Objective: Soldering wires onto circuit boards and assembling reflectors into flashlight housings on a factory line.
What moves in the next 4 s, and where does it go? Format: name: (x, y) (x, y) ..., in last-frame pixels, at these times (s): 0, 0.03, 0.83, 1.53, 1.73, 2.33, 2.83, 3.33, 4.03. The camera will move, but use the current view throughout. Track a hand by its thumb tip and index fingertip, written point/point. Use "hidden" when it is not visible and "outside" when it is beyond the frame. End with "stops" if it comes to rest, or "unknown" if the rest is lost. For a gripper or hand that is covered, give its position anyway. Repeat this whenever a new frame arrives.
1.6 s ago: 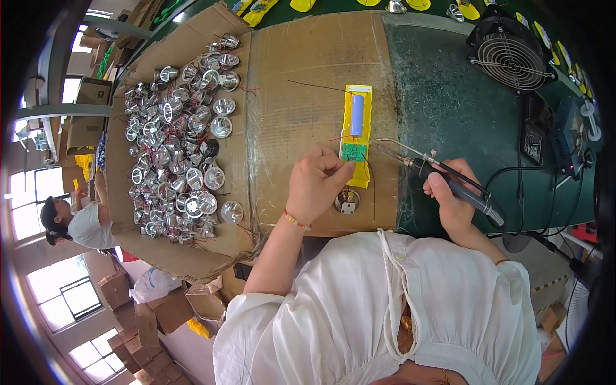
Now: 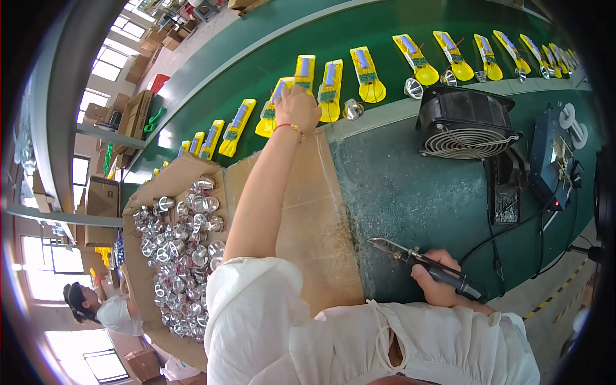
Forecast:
soldering iron with solder feeder: (431, 268) (431, 267) (437, 248) (439, 252) (442, 255) (392, 287) (390, 286) (401, 290) (400, 290)
yellow flashlight housing 1: (304, 79) (307, 79) (344, 93) stops
left hand: (317, 105)/(310, 106) (314, 109)/(309, 109) (239, 288)/(207, 297) (279, 288)/(283, 284) (288, 275)/(284, 274) (317, 273)/(315, 276) (317, 272)/(314, 277) (315, 274)/(311, 275) (311, 275)/(306, 275)
right hand: (413, 266)/(422, 260) (414, 265)/(422, 259) (427, 245)/(429, 241) (427, 246)/(430, 240) (428, 249)/(432, 245) (369, 285)/(376, 278) (368, 283)/(374, 277) (377, 284)/(383, 279) (376, 288)/(383, 281)

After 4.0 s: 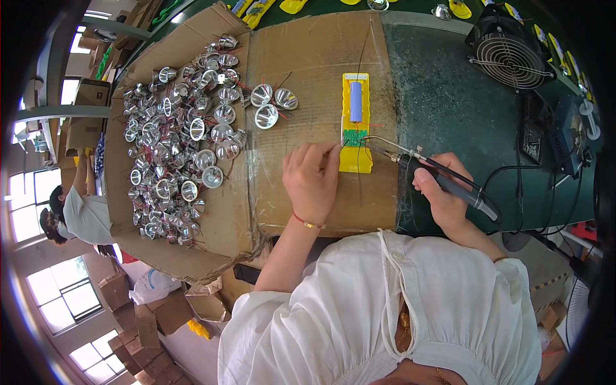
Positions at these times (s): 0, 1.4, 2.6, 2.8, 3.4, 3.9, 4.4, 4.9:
soldering iron with solder feeder: (443, 179) (470, 176) (471, 161) (476, 161) (453, 178) (450, 180) (459, 180) (462, 183)
yellow flashlight housing 2: (356, 123) (355, 124) (453, 1) stops
silver reflector with wires 2: hidden (345, 177) (444, 6) stops
silver reflector with wires 3: (286, 98) (286, 98) (286, 98) (286, 98) hidden hidden hidden (335, 165)
silver reflector with wires 5: (262, 95) (262, 95) (262, 95) (261, 97) (247, 95) stops
left hand: (337, 148)/(332, 147) (331, 154)/(329, 157) (334, 123)/(316, 128) (263, 92)/(251, 86) (359, 140)/(357, 139) (366, 142)/(363, 141) (364, 140)/(359, 141) (334, 187)/(345, 176)
right hand: (418, 170)/(424, 166) (454, 168)/(459, 164) (459, 151)/(462, 148) (460, 149)/(463, 148) (431, 168)/(440, 164) (426, 167)/(434, 165) (439, 166)/(444, 165) (440, 168)/(444, 166)

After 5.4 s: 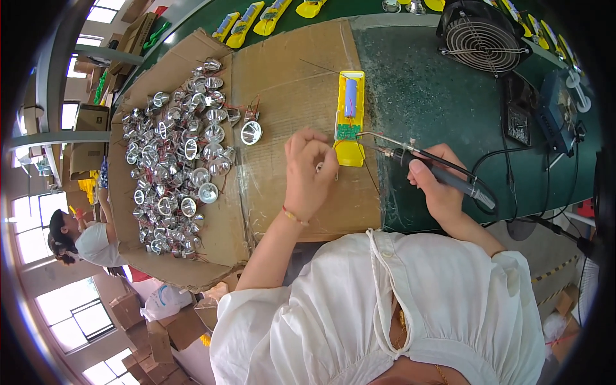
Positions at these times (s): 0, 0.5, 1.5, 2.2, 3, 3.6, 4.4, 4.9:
soldering iron with solder feeder: (440, 172) (430, 159) (449, 158) (476, 141) (466, 145) (462, 141) (473, 132) (475, 131)
yellow flashlight housing 3: (350, 118) (350, 118) (352, 113) (388, 113) outside outside stops
yellow flashlight housing 4: (312, 6) (312, 6) (312, 6) (312, 6) (312, 6) (324, 96) (324, 116) (324, 116)
silver reflector with wires 3: (321, 167) (335, 176) (335, 174) (363, 151) (360, 10) outside stops
silver reflector with wires 4: (250, 133) (250, 133) (250, 133) (250, 133) (250, 133) (250, 133) (258, 130) (267, 153)
left hand: (332, 154)/(328, 154) (338, 144)/(335, 147) (339, 140)/(335, 141) (395, 77)/(387, 60) outside (333, 96)/(318, 70) (264, 133)/(254, 117) (259, 149)/(257, 146)
right hand: (413, 161)/(418, 158) (401, 149)/(408, 148) (429, 145)/(434, 145) (470, 133)/(469, 136) (459, 140)/(461, 143) (448, 129)/(452, 131) (466, 121)/(465, 122) (470, 124)/(467, 123)

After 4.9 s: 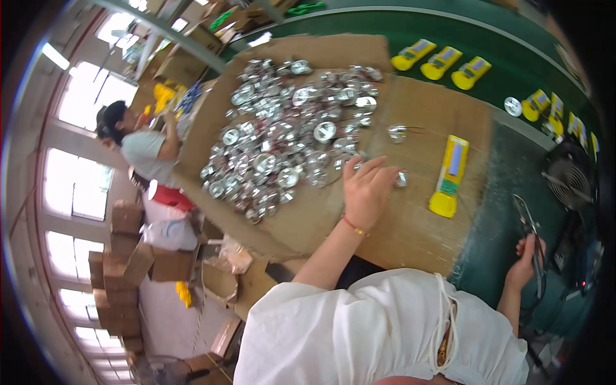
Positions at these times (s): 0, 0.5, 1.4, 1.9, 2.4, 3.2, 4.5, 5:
silver reflector with wires 4: (399, 179) (393, 192) (392, 183) (389, 181) (391, 178) (391, 179) hidden hidden
left hand: (390, 171)/(391, 167) (417, 209)/(417, 205) (417, 200)/(412, 197) (414, 194)/(408, 194) (414, 192)/(409, 189) (417, 194)/(411, 194) (411, 191)/(404, 190) (418, 195)/(415, 195)

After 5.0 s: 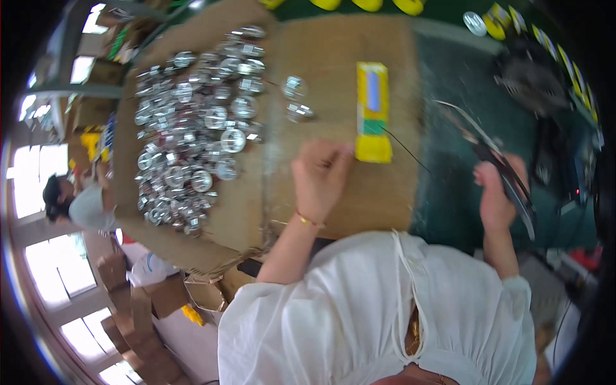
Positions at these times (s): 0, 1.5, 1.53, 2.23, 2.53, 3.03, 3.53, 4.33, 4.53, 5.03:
soldering iron with solder feeder: (498, 168) (461, 174) (461, 176) (454, 181) (459, 179) (492, 185) (490, 187) (498, 177) stops
yellow flashlight housing 4: (372, 113) (372, 113) (372, 113) (372, 113) (372, 113) (387, 109) (505, 22) stops
yellow flashlight housing 5: (408, 5) (408, 5) (408, 5) (408, 5) (408, 5) (408, 5) (408, 5) (381, 62) (405, 102) (405, 102)
yellow flashlight housing 6: outside outside outside outside outside outside outside (346, 39) (342, 52) (342, 52)
silver reflector with wires 4: hidden hidden hidden hidden hidden (366, 171) (488, 29) stops
silver reflector with wires 5: (295, 88) (295, 88) (295, 88) (295, 88) (295, 88) (295, 88) (295, 88) (295, 88) (295, 88) (330, 111)
left hand: (348, 148)/(345, 149) (362, 136)/(358, 143) (363, 137)/(359, 143) (371, 143)/(367, 145) (369, 141)/(364, 143) (360, 143)/(356, 151) (458, 1)/outside (366, 76)/(361, 71) (383, 120)/(372, 112) (296, 78)/(290, 78)
right hand: (484, 165)/(492, 152) (439, 162)/(445, 157) (439, 163)/(445, 158) (431, 169)/(438, 165) (438, 169)/(444, 164) (479, 174)/(483, 173) (473, 177)/(479, 174) (491, 167)/(492, 166) (495, 166)/(495, 163) (496, 164)/(496, 162)

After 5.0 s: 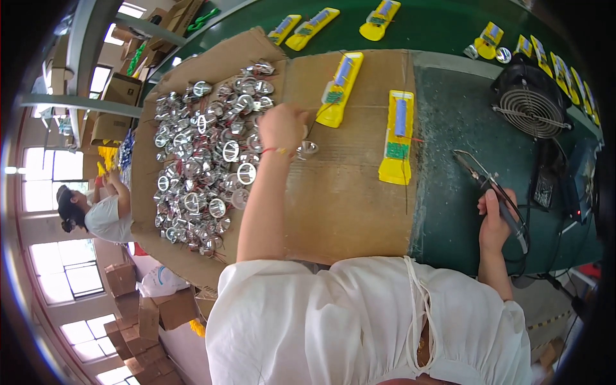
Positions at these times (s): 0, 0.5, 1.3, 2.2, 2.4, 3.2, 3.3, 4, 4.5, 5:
soldering iron with solder feeder: (498, 199) (467, 208) (465, 206) (472, 205) (471, 205) (460, 193) (461, 194) (488, 203) (481, 204) (486, 198)
yellow flashlight housing 5: (398, 137) (398, 137) (398, 137) (398, 137) (398, 137) (398, 137) (398, 137) (403, 133) (460, 25) (460, 25)
yellow flashlight housing 7: (379, 19) (379, 19) (379, 19) (379, 19) (379, 19) (379, 19) (379, 19) (379, 19) (420, 14) (392, 116)
silver reflector with wires 5: (333, 147) (365, 172) (369, 169) (374, 181) (375, 184) hidden hidden (383, 190) (451, 44) (451, 44)
left hand: (299, 114)/(293, 113) (379, 167)/(377, 168) (386, 163)/(380, 165) (379, 168)/(374, 164) (375, 171)/(372, 166) (388, 163)/(384, 167) (388, 163)/(383, 167) (380, 166)/(378, 165) (422, 32)/(411, 11) (400, 163)/(403, 134)
right hand: (490, 188)/(491, 185) (448, 198)/(456, 192) (444, 194)/(451, 188) (455, 193)/(460, 189) (451, 194)/(456, 190) (442, 183)/(446, 182) (443, 184)/(447, 181) (473, 196)/(477, 191) (465, 196)/(471, 193) (474, 189)/(477, 187)

